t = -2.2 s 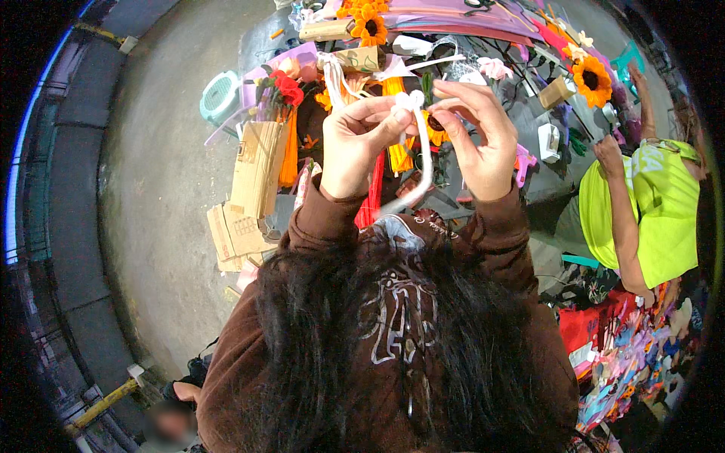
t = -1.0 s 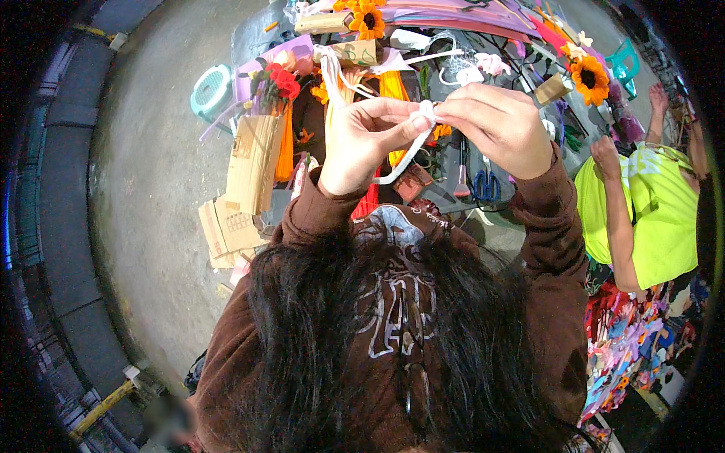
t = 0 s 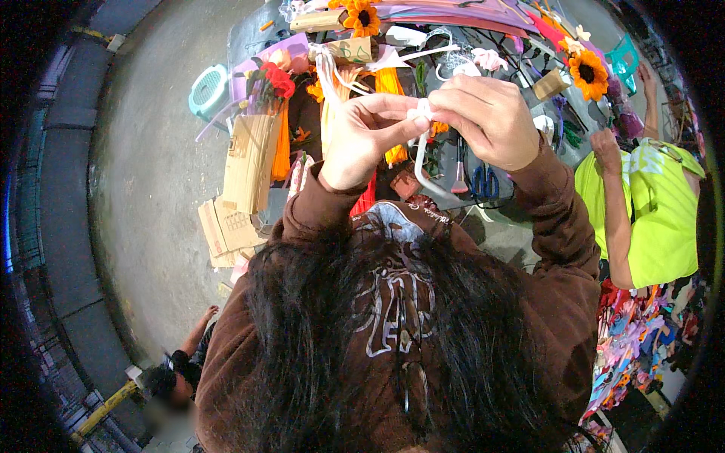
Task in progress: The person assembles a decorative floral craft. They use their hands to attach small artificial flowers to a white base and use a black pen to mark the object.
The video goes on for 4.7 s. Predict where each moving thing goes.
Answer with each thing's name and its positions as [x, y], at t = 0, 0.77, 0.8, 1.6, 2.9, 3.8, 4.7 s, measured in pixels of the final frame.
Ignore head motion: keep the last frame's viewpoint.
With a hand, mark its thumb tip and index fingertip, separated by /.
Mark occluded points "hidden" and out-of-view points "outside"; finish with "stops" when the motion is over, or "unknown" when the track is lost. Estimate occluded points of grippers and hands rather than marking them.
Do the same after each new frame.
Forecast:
white pipe-cleaner flower: [421, 111] [416, 95] [418, 95] [420, 107] [418, 92] [420, 97] [429, 113]
left hand: [420, 121]/[422, 105] [408, 106]/[405, 89] [409, 106]/[406, 90] [422, 104]/[421, 102] [415, 96]/[410, 88] [423, 104]/[419, 94] [428, 125]/[426, 106]
right hand: [443, 111]/[440, 101] [417, 112]/[422, 93] [419, 112]/[424, 94] [445, 103]/[447, 94] [436, 106]/[437, 94] [437, 109]/[438, 96] [455, 113]/[444, 87]

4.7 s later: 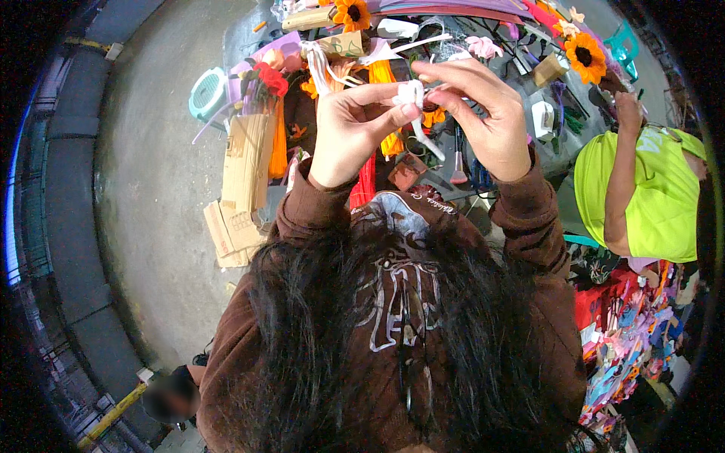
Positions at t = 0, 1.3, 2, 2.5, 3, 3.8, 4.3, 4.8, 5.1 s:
white pipe-cleaner flower: [411, 96] [424, 102] [412, 88] [400, 77] [416, 86] [411, 88] [415, 83] [408, 84] [401, 88]
left hand: [412, 109]/[410, 91] [421, 110]/[430, 94] [419, 106]/[408, 77] [399, 82]/[398, 73] [420, 91]/[419, 89] [412, 87]/[409, 86] [413, 86]/[413, 83] [408, 88]/[406, 80] [403, 89]/[400, 81]
right hand: [438, 94]/[422, 67] [445, 105]/[441, 95] [422, 78]/[426, 80] [425, 100]/[425, 89] [439, 82]/[439, 72] [432, 83]/[431, 79] [432, 77]/[436, 72] [424, 88]/[431, 81] [420, 94]/[424, 82]

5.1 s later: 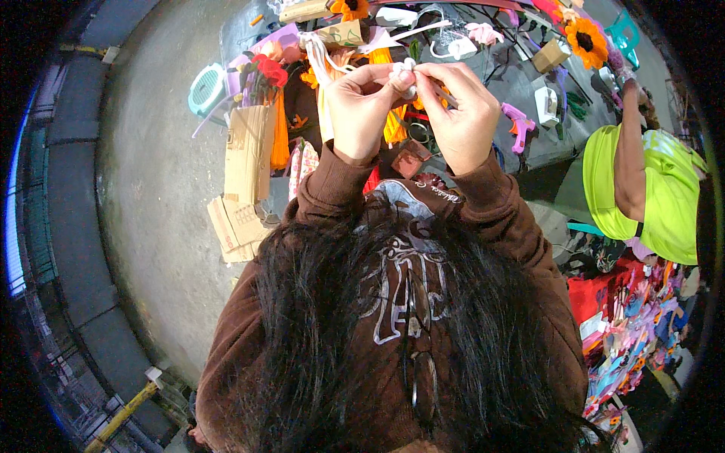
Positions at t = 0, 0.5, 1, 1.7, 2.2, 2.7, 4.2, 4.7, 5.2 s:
white pipe-cleaner flower: [403, 75] [403, 68] [388, 65] [403, 78] [404, 75] [410, 78] [343, 114] [350, 133] [369, 135]
thin pale craft wire: hidden hidden hidden hidden hidden hidden hidden [437, 158] [444, 135]
left hand: [406, 75]/[402, 68] [401, 73]/[402, 62] [392, 75]/[389, 63] [409, 86]/[406, 76] [400, 82]/[406, 74] [411, 84]/[403, 73] [331, 108]/[336, 101] [348, 131]/[353, 129] [370, 135]/[376, 131]
right hand: [423, 80]/[427, 68] [429, 76]/[430, 67] [426, 92]/[416, 75] [436, 83]/[420, 67] [432, 80]/[421, 65] [426, 79]/[425, 74] [447, 149]/[446, 148] [443, 154]/[446, 153] [453, 143]/[451, 144]

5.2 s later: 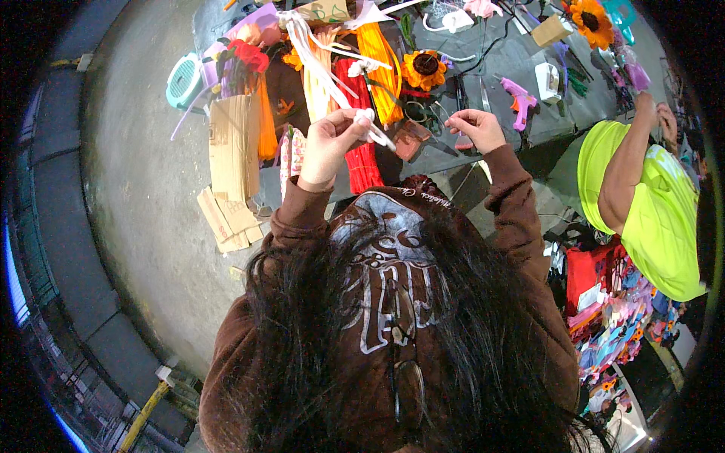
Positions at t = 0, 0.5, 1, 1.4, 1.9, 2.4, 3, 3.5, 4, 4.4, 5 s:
white pipe-cleaner flower: [364, 119] [399, 126] [409, 137] [415, 142] [406, 152] [402, 149] [401, 147] [405, 150] [406, 138] [409, 142] [412, 105]
thin pale craft wire: [442, 112] [426, 118] [424, 111] [426, 108] [425, 121] [422, 119] [419, 121] [427, 122] [429, 125] [425, 115] [423, 130]
left hand: [365, 120]/[371, 114] [417, 117]/[416, 113] [412, 121]/[416, 116] [420, 125]/[422, 120] [417, 129]/[420, 129] [409, 131]/[413, 125] [410, 130]/[413, 123] [417, 135]/[419, 130] [421, 147]/[420, 129] [421, 130]/[422, 120] [414, 121]/[410, 96]
right hand: [451, 121]/[449, 122] [440, 131]/[434, 125] [437, 115]/[425, 111] [439, 112]/[428, 106] [436, 122]/[424, 112] [429, 118]/[415, 116] [431, 114]/[420, 107] [437, 117]/[432, 110] [446, 116]/[440, 112] [441, 118]/[438, 112] [443, 125]/[440, 115]

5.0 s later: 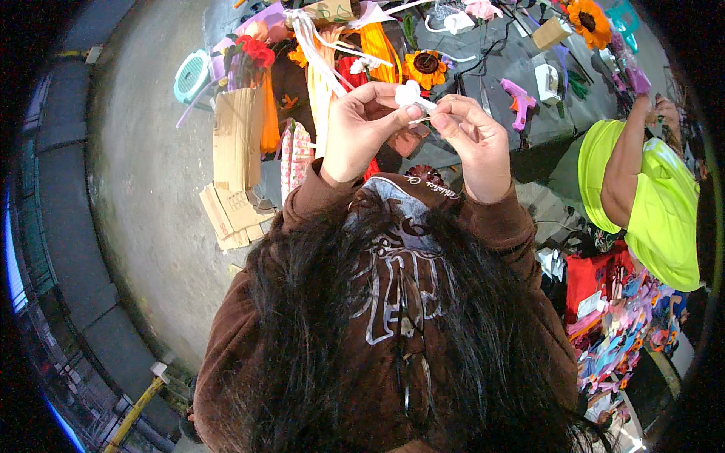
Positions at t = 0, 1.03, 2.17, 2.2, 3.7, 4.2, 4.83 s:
white pipe-cleaner flower: [409, 95] [431, 108] [364, 112] [363, 113] [385, 107] [377, 99] [380, 96]
black-handled makeup brush: [462, 98] [462, 98] [462, 98] [462, 98] [485, 119] [410, 144] [487, 116]
left hand: [411, 111]/[408, 88] [424, 120]/[425, 111] [363, 116]/[365, 105] [363, 117]/[364, 107] [378, 110]/[381, 96] [361, 107]/[366, 99] [364, 104]/[365, 93]
right hand: [439, 114]/[437, 105] [445, 113]/[438, 105] [443, 125]/[444, 126] [442, 125]/[443, 125] [460, 111]/[455, 113] [396, 145]/[398, 139] [424, 97]/[428, 89]

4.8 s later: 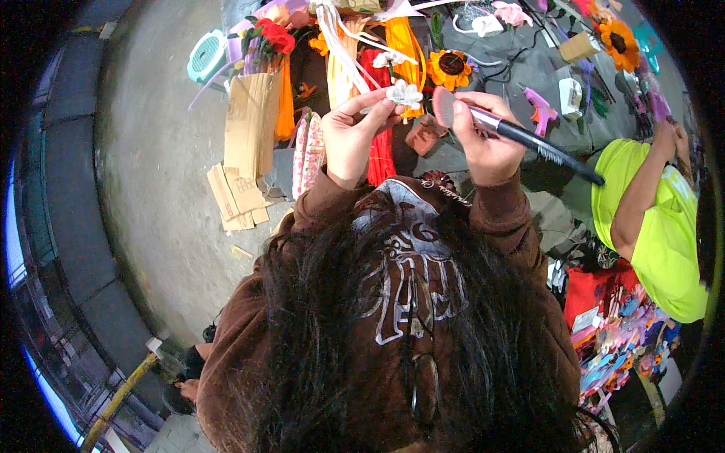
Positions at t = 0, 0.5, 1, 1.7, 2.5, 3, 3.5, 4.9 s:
white pipe-cleaner flower: [404, 95] [413, 96] [417, 102] [419, 110] [407, 98] [379, 95] [404, 105] [408, 93]
black-handled makeup brush: [515, 134] [485, 123] [498, 125] [498, 131] [524, 131] [427, 146] [511, 138] [470, 166]
left hand: [387, 103]/[389, 91] [406, 104]/[406, 91] [409, 108]/[409, 94] [413, 111]/[411, 95] [393, 102]/[395, 89] [364, 104]/[366, 92] [391, 119]/[390, 100] [395, 100]/[400, 88]
right hand: [452, 103]/[456, 95] [428, 104]/[431, 98] [430, 96]/[430, 89] [432, 91]/[437, 90] [465, 103]/[464, 100] [419, 150]/[424, 136] [423, 109]/[434, 119] [432, 110]/[437, 110]

